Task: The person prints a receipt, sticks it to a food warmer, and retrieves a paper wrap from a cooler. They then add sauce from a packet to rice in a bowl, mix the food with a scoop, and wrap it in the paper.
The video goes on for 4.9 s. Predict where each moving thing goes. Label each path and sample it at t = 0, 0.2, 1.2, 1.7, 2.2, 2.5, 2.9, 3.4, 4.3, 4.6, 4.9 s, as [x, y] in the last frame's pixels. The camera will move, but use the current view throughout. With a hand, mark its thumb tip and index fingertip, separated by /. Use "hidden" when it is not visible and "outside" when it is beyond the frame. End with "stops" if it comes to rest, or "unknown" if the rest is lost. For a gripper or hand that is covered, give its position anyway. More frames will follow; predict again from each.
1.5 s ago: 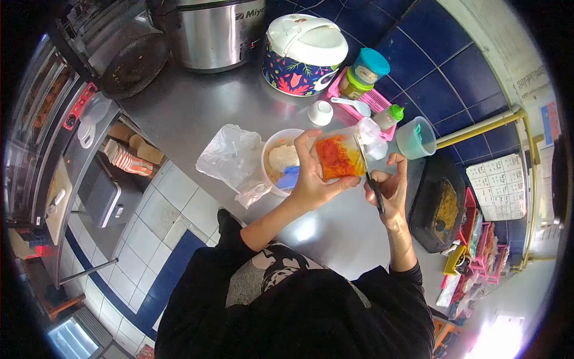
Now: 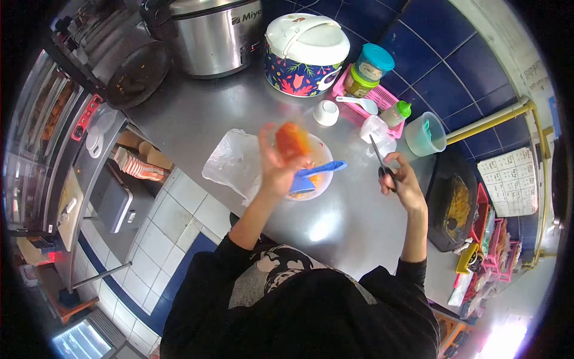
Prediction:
clear packet of orange-red sauce: [292, 142] [266, 134] [248, 144] [239, 150] [248, 149] [264, 152] [304, 161] [308, 159] [307, 158] [303, 151] [299, 147]
black-handled scissors: [383, 166] [354, 164] [360, 175] stops
blue plastic scoop: [309, 178] [309, 178] [292, 165] [297, 164] [301, 183] [331, 159] [322, 96] [288, 127] [301, 106] [311, 101] [329, 100]
left hand: [304, 158]/[276, 121] [249, 136]/[249, 120] [229, 133]/[237, 127] [219, 143]/[228, 133] [229, 142]/[239, 131] [244, 142]/[253, 134] [288, 145]/[290, 138] [297, 142]/[302, 136] [307, 158]/[306, 146] [303, 154]/[300, 137] [297, 152]/[294, 135]
right hand: [380, 176]/[387, 162] [359, 171]/[364, 165] [316, 172]/[311, 161] [320, 167]/[316, 156] [318, 180]/[316, 172] [345, 174]/[354, 172] [315, 148]/[332, 141] [333, 142]/[335, 132] [324, 145]/[328, 136] stops

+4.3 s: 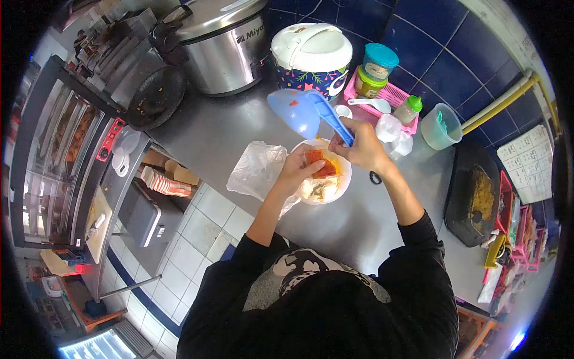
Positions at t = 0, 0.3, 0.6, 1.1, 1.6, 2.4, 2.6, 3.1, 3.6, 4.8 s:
clear packet of orange-red sauce: [321, 162] [315, 155] [311, 151] [312, 150] [311, 149] [307, 151] [308, 152] [307, 152] [315, 152] [370, 92]
blue plastic scoop: [307, 112] [315, 107] [331, 103] [337, 97] [337, 96] [337, 96] [335, 95] [336, 99] [334, 95] [402, 69]
left hand: [322, 162]/[319, 150] [316, 158]/[313, 142] [311, 157]/[307, 140] [315, 156]/[305, 138] [316, 157]/[305, 136] [317, 165]/[306, 141] [322, 164]/[311, 140] [317, 163]/[307, 148] [308, 166]/[299, 142] [261, 153]/[260, 146]
right hand: [334, 147]/[337, 138] [332, 146]/[339, 140] [333, 146]/[341, 140] [332, 141]/[344, 136] [331, 142]/[346, 136] [328, 143]/[342, 137] [328, 143]/[341, 137] [328, 144]/[340, 138] [332, 139]/[342, 132] [378, 87]/[386, 90]

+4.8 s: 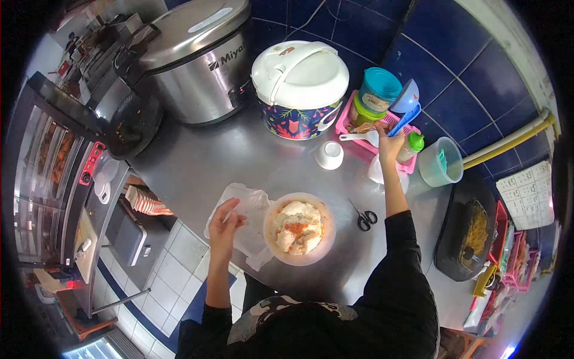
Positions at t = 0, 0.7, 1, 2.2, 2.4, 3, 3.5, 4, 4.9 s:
clear packet of orange-red sauce: [366, 129] hidden hidden hidden [358, 142] stops
blue plastic scoop: [406, 103] [365, 181] [295, 244] [290, 245] [289, 227] [300, 234] [298, 224] [297, 226] [292, 241]
left hand: [236, 212]/[235, 201] [265, 246]/[253, 228] [277, 254]/[262, 231] [279, 257]/[265, 230] [280, 254]/[264, 228] [277, 257]/[265, 230] [271, 343]/[278, 335] [276, 343]/[285, 335] [294, 258]/[272, 237]
right hand: [376, 123]/[385, 127] [392, 211]/[394, 199] [310, 240]/[309, 233] [300, 233]/[300, 225] [302, 221]/[304, 215] [309, 222]/[315, 215] [314, 223]/[319, 214] [313, 220]/[313, 214] [301, 229]/[305, 220]

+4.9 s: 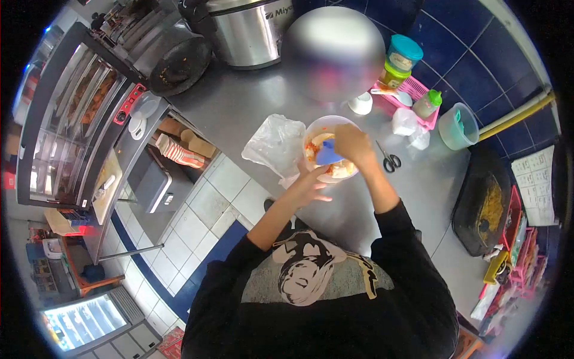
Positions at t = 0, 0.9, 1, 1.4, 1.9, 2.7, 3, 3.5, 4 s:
blue plastic scoop: [327, 153] [334, 155] [338, 148] [329, 164] [338, 159] [334, 164] [337, 154] [337, 164] [337, 166]
translucent plastic bowl of rice: [331, 149] [333, 155] [333, 155] [335, 156] stops
left hand: [328, 167]/[307, 156] [321, 181]/[302, 147] [321, 181]/[302, 148] [323, 178]/[303, 151] [322, 184]/[307, 150] [323, 180]/[304, 151] [323, 181]/[304, 150] stops
right hand: [337, 140]/[341, 135] [351, 151]/[356, 151] [352, 154]/[357, 153] [347, 161]/[351, 162] [356, 168]/[357, 166] [349, 174]/[352, 166] [353, 164]/[355, 159] [358, 167]/[360, 164] [356, 171]/[358, 168]

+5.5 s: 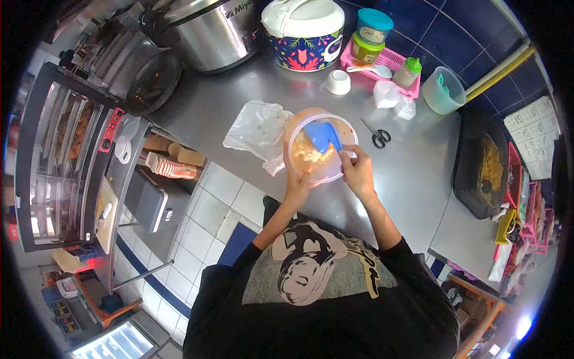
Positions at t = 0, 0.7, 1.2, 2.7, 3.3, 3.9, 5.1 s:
blue plastic scoop: [323, 137] [319, 161] [312, 154] [300, 144] [321, 153] [319, 149] [316, 137]
right hand: [341, 153]/[342, 149] [338, 161]/[339, 159] [331, 154]/[333, 153] [318, 148]/[319, 144] [338, 151]/[339, 150] [338, 154]/[339, 148] [338, 149]/[339, 143]

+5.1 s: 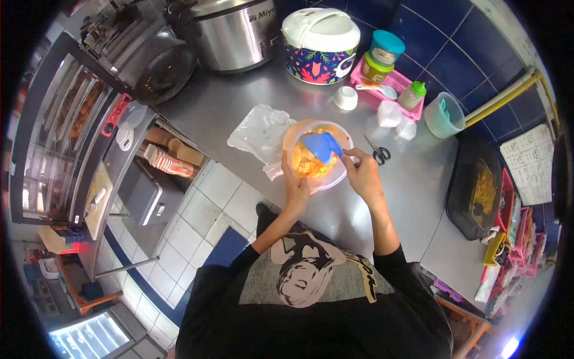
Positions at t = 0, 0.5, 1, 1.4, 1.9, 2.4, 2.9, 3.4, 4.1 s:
blue plastic scoop: [323, 146] [322, 152] [328, 148] [327, 157] [328, 160] [313, 162] [321, 156] [315, 153] [317, 148]
right hand: [343, 159]/[344, 154] [342, 156]/[344, 154] [347, 156]/[348, 152] [341, 165]/[345, 158] [341, 167]/[335, 168] [330, 169]/[330, 160] [337, 154]/[340, 150] [337, 153]/[337, 153] [341, 155]/[340, 157]

